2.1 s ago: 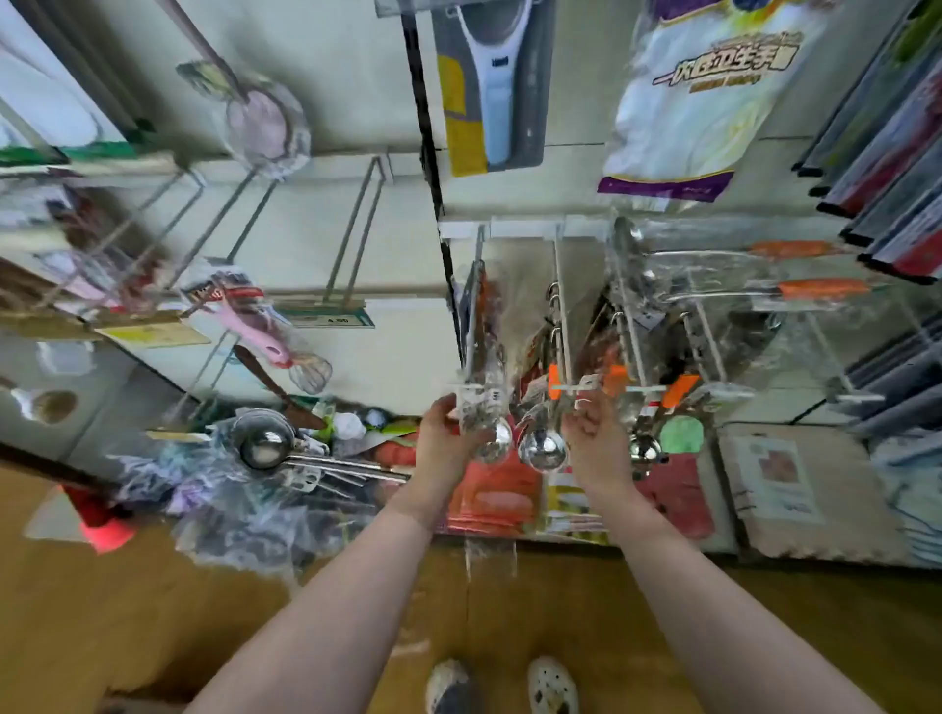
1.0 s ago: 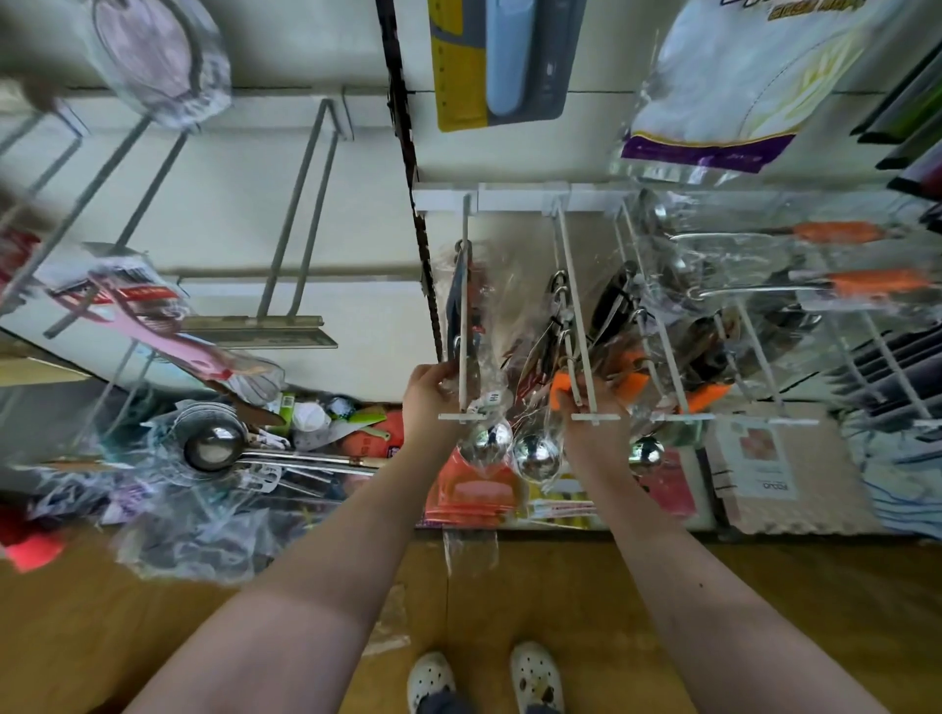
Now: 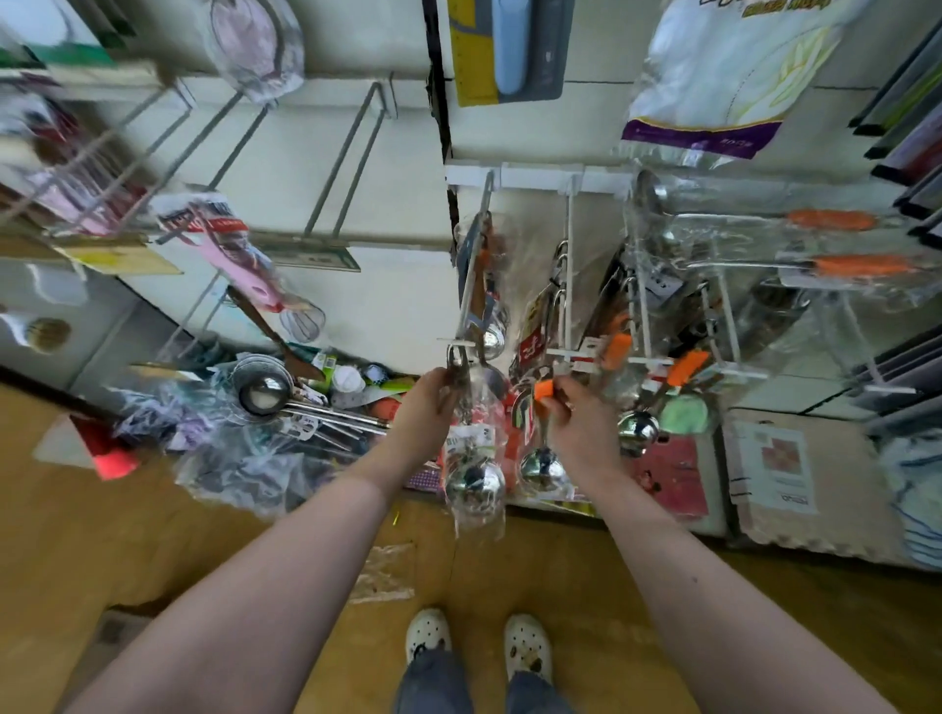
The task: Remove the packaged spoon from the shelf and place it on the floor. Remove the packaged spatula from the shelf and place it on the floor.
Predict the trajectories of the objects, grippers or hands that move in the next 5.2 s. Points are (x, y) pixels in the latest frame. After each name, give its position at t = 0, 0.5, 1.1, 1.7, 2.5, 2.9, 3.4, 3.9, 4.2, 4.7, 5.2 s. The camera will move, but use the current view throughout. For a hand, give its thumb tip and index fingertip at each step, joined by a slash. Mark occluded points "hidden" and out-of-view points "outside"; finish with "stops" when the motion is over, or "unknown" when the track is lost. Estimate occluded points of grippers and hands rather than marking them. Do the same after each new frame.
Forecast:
large steel ladle in plastic wrap: (471, 439) (377, 493) (153, 643) outside outside (188, 683) (210, 656) (216, 652) (224, 638) (226, 645) (226, 645)
small orange-handled ladle in plastic wrap: (542, 427) (416, 446) (38, 653) outside (11, 705) (134, 643) (167, 625) (170, 630) (179, 624) (193, 626) (193, 626)
left hand: (459, 390)/(459, 379) (313, 453)/(294, 431) outside outside outside outside (39, 697)/outside (99, 702)/outside (111, 692)/(84, 702) (58, 712)/outside outside
right hand: (548, 396)/(540, 385) (385, 419)/(386, 408) outside outside outside (37, 680)/(43, 672) (79, 655)/(84, 643) (117, 665)/(106, 646) (139, 650)/(116, 639) (90, 659)/(86, 642) outside

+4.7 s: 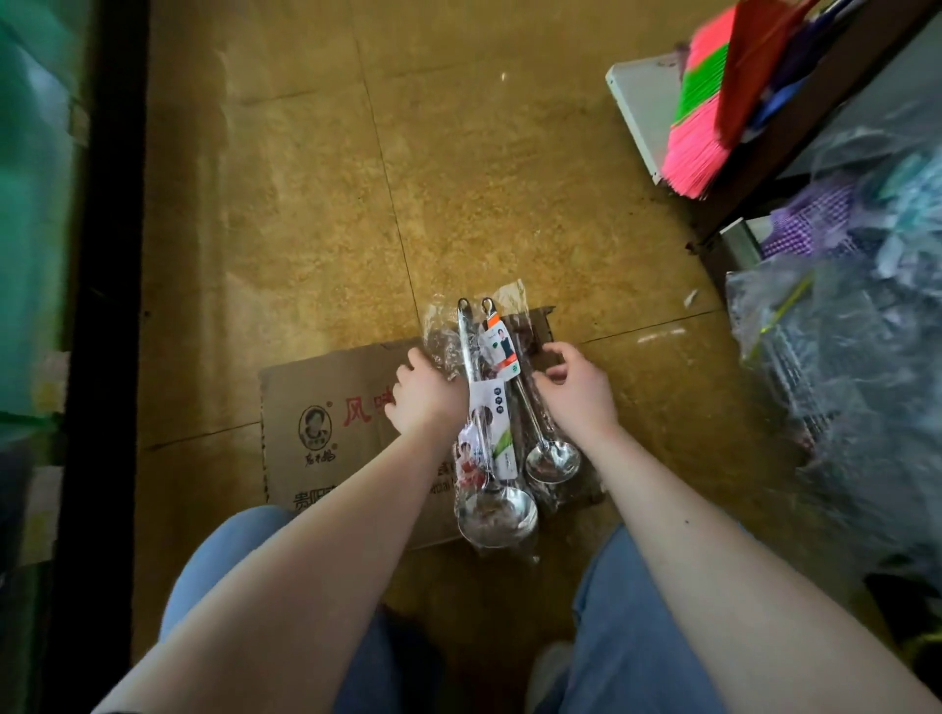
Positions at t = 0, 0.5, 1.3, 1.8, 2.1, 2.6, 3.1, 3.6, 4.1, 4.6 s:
left hand: (453, 376)/(421, 358) outside unknown

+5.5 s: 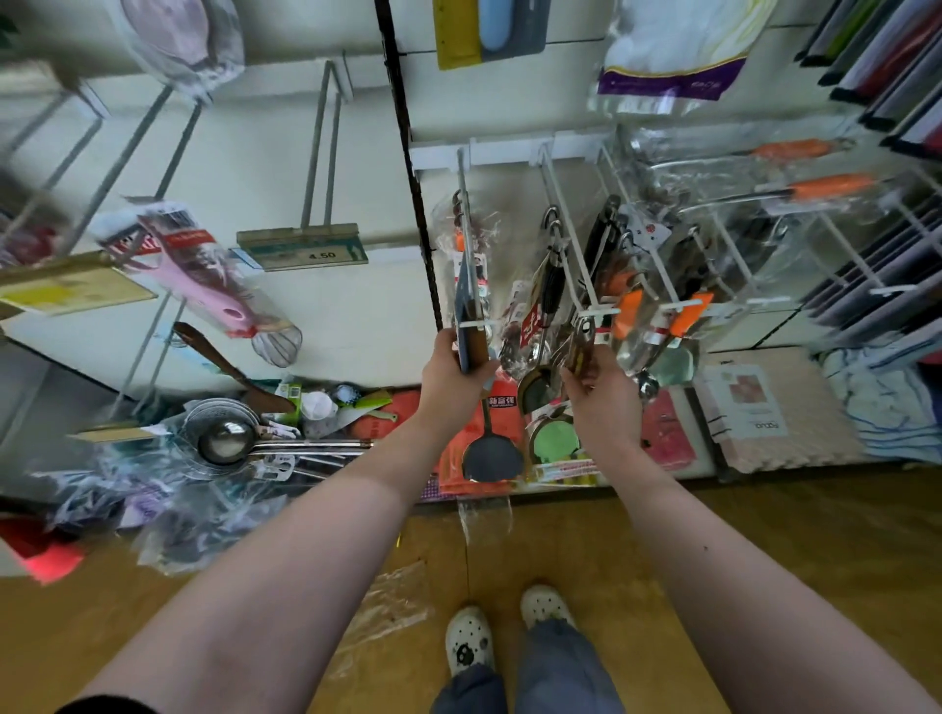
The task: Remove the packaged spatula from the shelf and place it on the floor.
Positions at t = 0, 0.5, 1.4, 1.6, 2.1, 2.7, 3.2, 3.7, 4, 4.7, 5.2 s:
wooden-handled spatula with blue card: (480, 375) (479, 437) (447, 454) (437, 458) (269, 553) outside hidden hidden outside outside outside
all-steel spatula with white label: (568, 386) (584, 418) (568, 438) (561, 433) (407, 465) outside outside outside outside outside outside
left hand: (492, 363)/(473, 347) (498, 411)/(474, 409) (460, 420)/(437, 400) (452, 423)/(424, 403) (227, 531)/(212, 523) outside unknown
right hand: (566, 367)/(580, 357) (593, 398)/(607, 370) (574, 413)/(588, 379) (564, 409)/(573, 376) (362, 471)/(377, 421) outside unknown

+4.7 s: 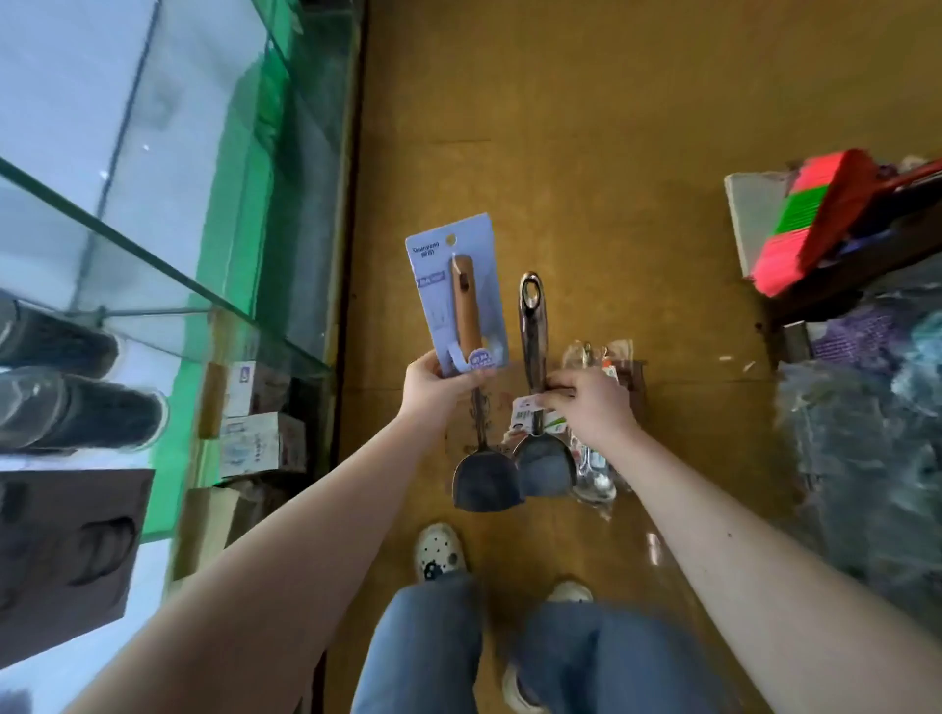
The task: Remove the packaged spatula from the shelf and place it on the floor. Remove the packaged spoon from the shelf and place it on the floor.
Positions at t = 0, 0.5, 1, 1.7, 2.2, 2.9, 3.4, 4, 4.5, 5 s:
wooden-handled spatula with blue card: (475, 383) (475, 397) (473, 408) (474, 410) (474, 412) (522, 448) (522, 448) (522, 448) hidden hidden
all-steel spatula with white label: (537, 397) (522, 401) (520, 411) (517, 415) (514, 414) (511, 438) (511, 438) (511, 438) hidden hidden
left hand: (496, 369)/(476, 361) (484, 374)/(467, 364) (483, 376)/(467, 365) (473, 386)/(458, 374) (477, 379)/(461, 369) (588, 326)/(563, 313) outside unknown
right hand: (528, 393)/(531, 385) (511, 387)/(519, 378) (507, 388)/(504, 388) (504, 390)/(507, 376) (505, 386)/(511, 368) (631, 324)/(647, 297) outside unknown

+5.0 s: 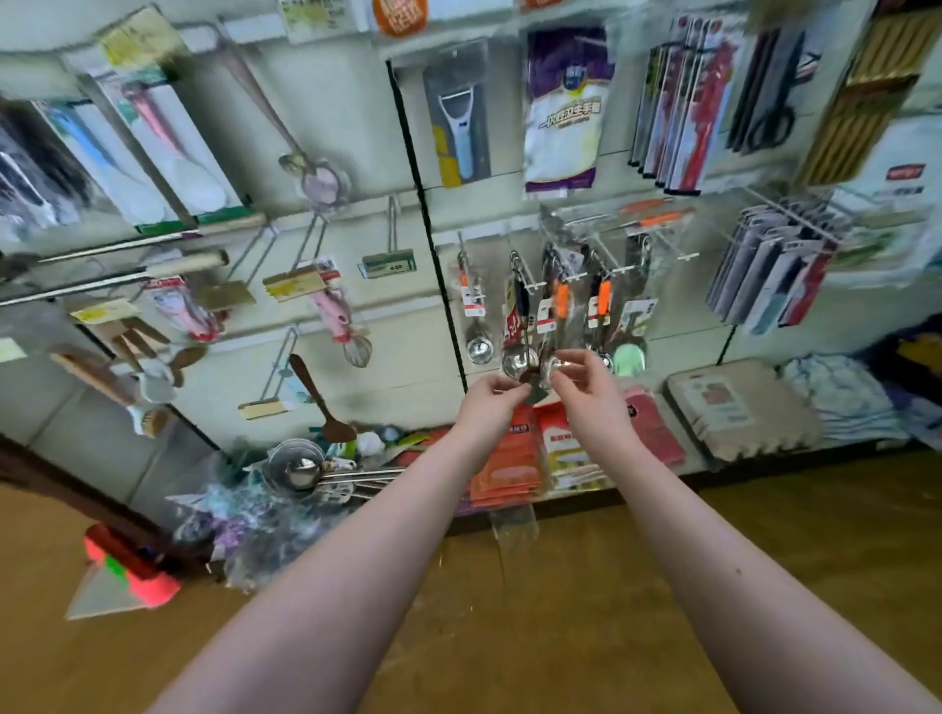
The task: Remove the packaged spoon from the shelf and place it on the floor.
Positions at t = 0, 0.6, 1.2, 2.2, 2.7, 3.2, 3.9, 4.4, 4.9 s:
small orange-handled ladle in plastic wrap: (473, 309) (473, 309) (473, 309) (470, 302) (485, 312) (480, 320) (483, 354) (484, 369) (495, 356)
black-handled spatula with red-beige card: (520, 321) (520, 321) (520, 321) (523, 319) (525, 322) (527, 332) (534, 354) (534, 363) (533, 339)
left hand: (530, 383)/(525, 389) (482, 286)/(482, 288) (450, 294)/(450, 295) (476, 301)/(456, 285) (475, 295)/(463, 290) (470, 302)/(468, 300) (479, 331)/(472, 331) (485, 345)/(479, 337) (494, 323)/(484, 320)
right hand: (553, 365)/(554, 351) (510, 292)/(513, 283) (492, 308)/(494, 303) (516, 296)/(530, 305) (520, 298)/(529, 301) (509, 315)/(528, 324) (524, 322)/(537, 311) (522, 330)/(535, 318) (520, 300)/(534, 278)

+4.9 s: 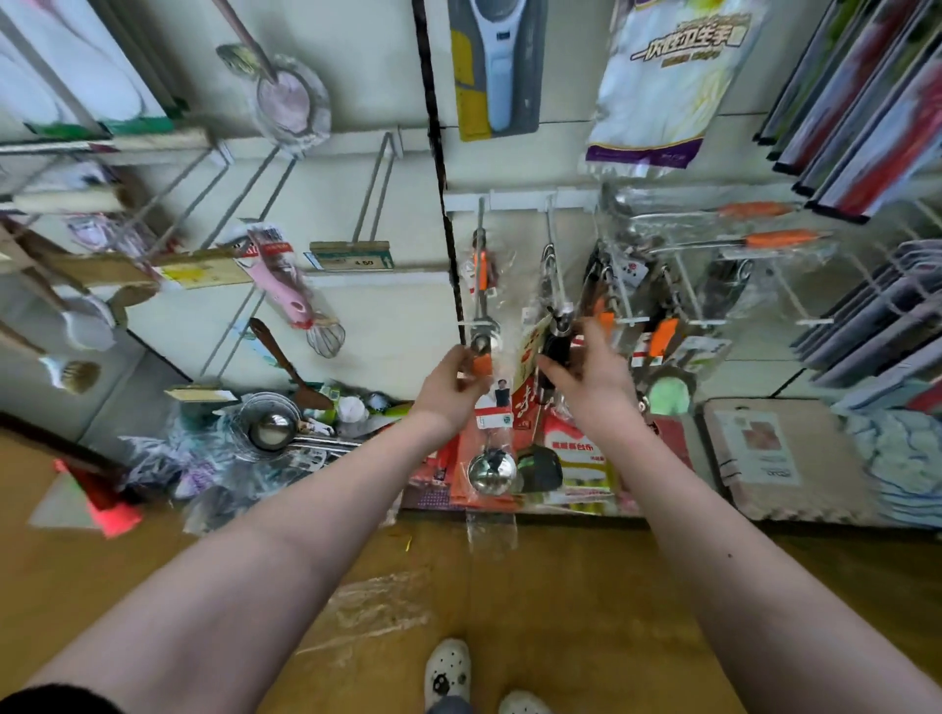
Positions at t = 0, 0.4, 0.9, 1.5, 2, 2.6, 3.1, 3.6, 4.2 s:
small orange-handled ladle in plastic wrap: (490, 409) (454, 444) (245, 584) outside outside outside outside outside outside
black-handled spatula with red-beige card: (548, 395) (501, 407) (293, 496) outside outside outside outside outside outside
left hand: (494, 372)/(482, 360) (429, 382)/(418, 408) (141, 509)/(159, 491) outside outside outside outside outside outside
right hand: (538, 353)/(569, 318) (476, 349)/(479, 339) (220, 421)/(229, 388) outside outside outside outside outside outside

